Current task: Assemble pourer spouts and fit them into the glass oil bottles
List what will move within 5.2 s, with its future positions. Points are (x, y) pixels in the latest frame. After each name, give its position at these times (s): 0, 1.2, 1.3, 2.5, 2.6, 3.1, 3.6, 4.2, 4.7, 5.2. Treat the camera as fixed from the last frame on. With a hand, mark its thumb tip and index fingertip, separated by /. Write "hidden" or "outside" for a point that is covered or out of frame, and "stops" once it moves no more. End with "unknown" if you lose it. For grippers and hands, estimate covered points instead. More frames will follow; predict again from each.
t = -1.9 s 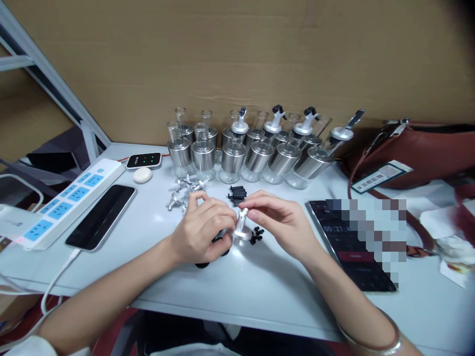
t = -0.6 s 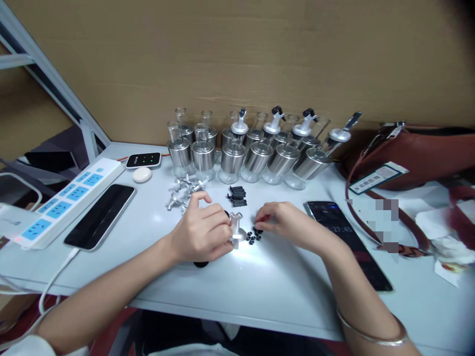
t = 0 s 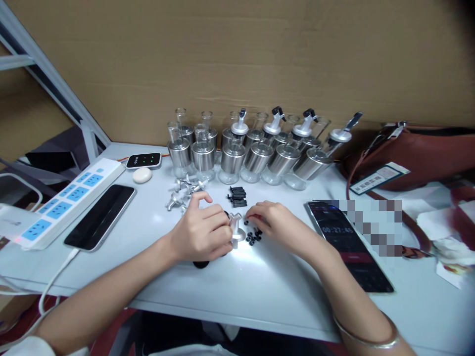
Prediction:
small black spout cap: hidden hidden hidden (253, 203) (254, 205) (248, 211) (248, 212) (252, 214) (253, 218) (253, 218)
left hand: (229, 230)/(227, 238) (229, 231)/(227, 238) (229, 231)/(226, 238) (230, 228)/(227, 236) (229, 227)/(229, 235) (232, 229)/(235, 236) (232, 230)/(237, 235) (234, 231)/(238, 235) stops
right hand: (252, 217)/(245, 224) (251, 212)/(246, 216) (251, 217)/(248, 220) (253, 206)/(254, 202) (253, 208)/(254, 202) (248, 213)/(248, 209) (246, 216)/(246, 212) (250, 214)/(235, 216) (252, 216)/(240, 218) (252, 218)/(241, 219)

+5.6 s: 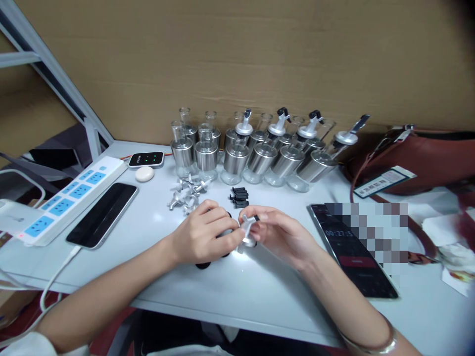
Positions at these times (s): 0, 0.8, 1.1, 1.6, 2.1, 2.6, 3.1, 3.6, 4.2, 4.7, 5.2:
silver pourer spout body: (247, 232) (261, 212) (261, 212) (253, 219) (249, 224) (253, 222) (267, 204) (254, 206) (251, 209) (239, 201) (239, 201)
small black spout cap: (256, 218) (272, 197) (273, 197) (261, 203) (262, 205) (264, 207) (281, 191) (271, 198) (266, 201) (253, 188) hidden
black ribbed rubber stopper: hidden (218, 226) (218, 226) (228, 217) (231, 216) (235, 211) (239, 218) (241, 222) (240, 220) (236, 210) (237, 210)
left hand: (237, 232)/(243, 235) (212, 223)/(215, 220) (212, 228)/(212, 225) (220, 221)/(222, 220) (222, 219)/(231, 218) (226, 213)/(230, 217) (227, 217)/(232, 225) (226, 220)/(233, 228) (228, 220)/(231, 226) (226, 210)/(228, 214) (229, 214)/(232, 216)
right hand: (255, 217)/(243, 219) (263, 203)/(255, 204) (262, 204)/(255, 205) (250, 210)/(242, 209) (246, 218)/(240, 214) (250, 215)/(246, 213) (268, 196)/(261, 197) (258, 201)/(253, 200) (250, 205)/(248, 202) (238, 221)/(239, 200) (237, 222)/(242, 202)

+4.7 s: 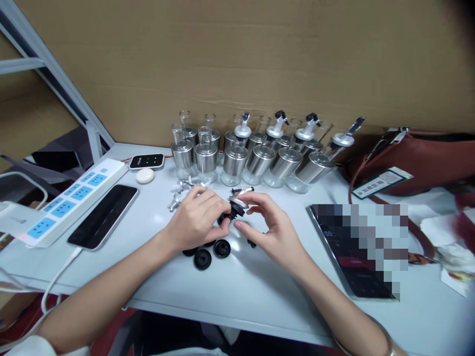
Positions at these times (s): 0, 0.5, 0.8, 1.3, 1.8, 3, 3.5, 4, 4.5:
silver pourer spout body: (238, 202) (238, 202) (238, 199) (235, 201) (234, 201) (234, 213) (233, 213) (235, 215) (235, 208)
black ribbed rubber stopper: (235, 211) (236, 211) (237, 209) (236, 210) (235, 212) (234, 222) (233, 223) (234, 225) (235, 218)
left hand: (225, 211)/(228, 215) (228, 215)/(231, 217) (230, 216)/(226, 207) (227, 217)/(226, 207) (229, 219)/(227, 210) (226, 228)/(222, 225) (226, 228)/(220, 227) (227, 228)/(220, 227) (229, 219)/(231, 212)
right hand: (237, 222)/(238, 201) (236, 223)/(241, 203) (239, 219)/(247, 201) (240, 221)/(237, 199) (243, 224)/(238, 201) (240, 232)/(238, 216) (240, 232)/(237, 217) (240, 233)/(238, 219) (242, 225)/(244, 204)

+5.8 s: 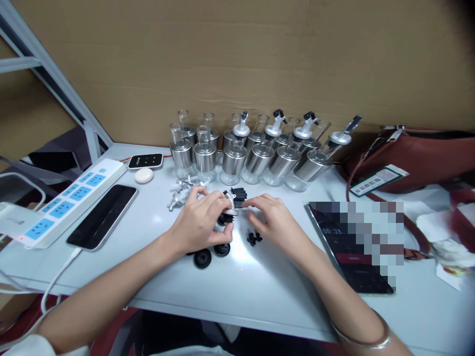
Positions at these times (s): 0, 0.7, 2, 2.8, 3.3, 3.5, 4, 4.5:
silver pourer spout body: (229, 206) (227, 214) (228, 218) (231, 212) (230, 211) (228, 209) (226, 209) (229, 214)
black ribbed rubber stopper: (226, 218) (223, 221) (221, 229) (225, 220) (224, 220) stops
black spout lever: (240, 207) (239, 211) (241, 203) (242, 200) (240, 199) (236, 196) (235, 195) (239, 202)
left hand: (227, 218)/(230, 212) (223, 224)/(227, 218) (220, 229)/(230, 224) (226, 224)/(238, 200) (225, 222)/(237, 193) (224, 219)/(231, 190) (225, 217)/(229, 190) (227, 224)/(231, 194)
right hand: (249, 212)/(239, 210) (249, 211)/(243, 210) (245, 208)/(249, 208) (243, 211)/(242, 201) (240, 215)/(241, 201) (236, 219)/(235, 196) (234, 219)/(233, 193) (237, 219)/(238, 207)

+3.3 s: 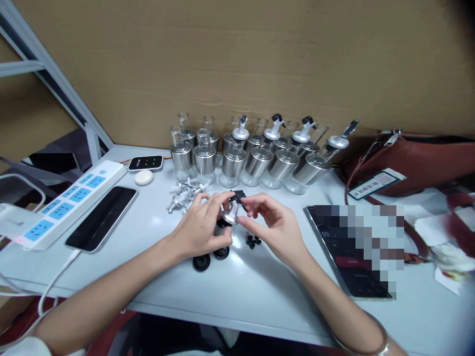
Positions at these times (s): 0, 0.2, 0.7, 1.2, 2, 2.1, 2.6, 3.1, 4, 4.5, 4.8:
silver pourer spout body: (229, 214) (228, 212) (226, 211) (228, 216) (228, 215) (228, 215) (229, 220) (229, 219) (230, 219) (230, 226) (231, 230)
black ribbed rubber stopper: (223, 222) (222, 221) (220, 220) (221, 223) (220, 224) (220, 224) (221, 227) (221, 227) (221, 226) (221, 232) (222, 235)
black spout lever: (240, 202) (236, 199) (235, 197) (238, 204) (238, 208) (238, 206) (239, 204) (238, 203) (238, 205) (242, 212) (243, 219)
left hand: (225, 224)/(236, 196) (224, 221)/(231, 193) (225, 220)/(229, 192) (226, 226)/(231, 196) (225, 227)/(232, 203) (225, 226)/(233, 200) (224, 229)/(238, 191) (224, 228)/(238, 194) (221, 227)/(238, 198) (223, 233)/(241, 203) (225, 239)/(243, 208)
right hand: (239, 217)/(240, 203) (235, 221)/(234, 199) (233, 221)/(232, 196) (236, 221)/(238, 210) (237, 217)/(237, 211) (239, 215)/(240, 211) (241, 215)/(240, 206) (242, 213)/(241, 207) (242, 213)/(239, 213) (246, 217)/(242, 217) (245, 222)/(235, 220)

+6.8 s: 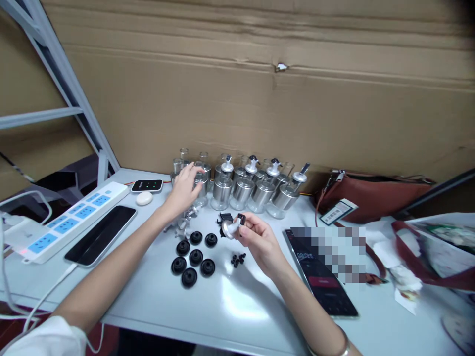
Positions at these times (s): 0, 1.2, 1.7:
silver pourer spout body: (232, 228) (251, 212) (237, 210)
black ribbed rubber stopper: (223, 229) (242, 215) (228, 219)
black spout lever: (242, 219) (262, 205) (245, 193)
glass oil bottle with steel sleeve: (200, 186) (213, 275) (215, 278)
left hand: (200, 183)/(205, 175) (221, 274)/(215, 246) (222, 279)/(214, 239)
right hand: (239, 227)/(235, 222) (259, 210)/(253, 210) (242, 198)/(243, 189)

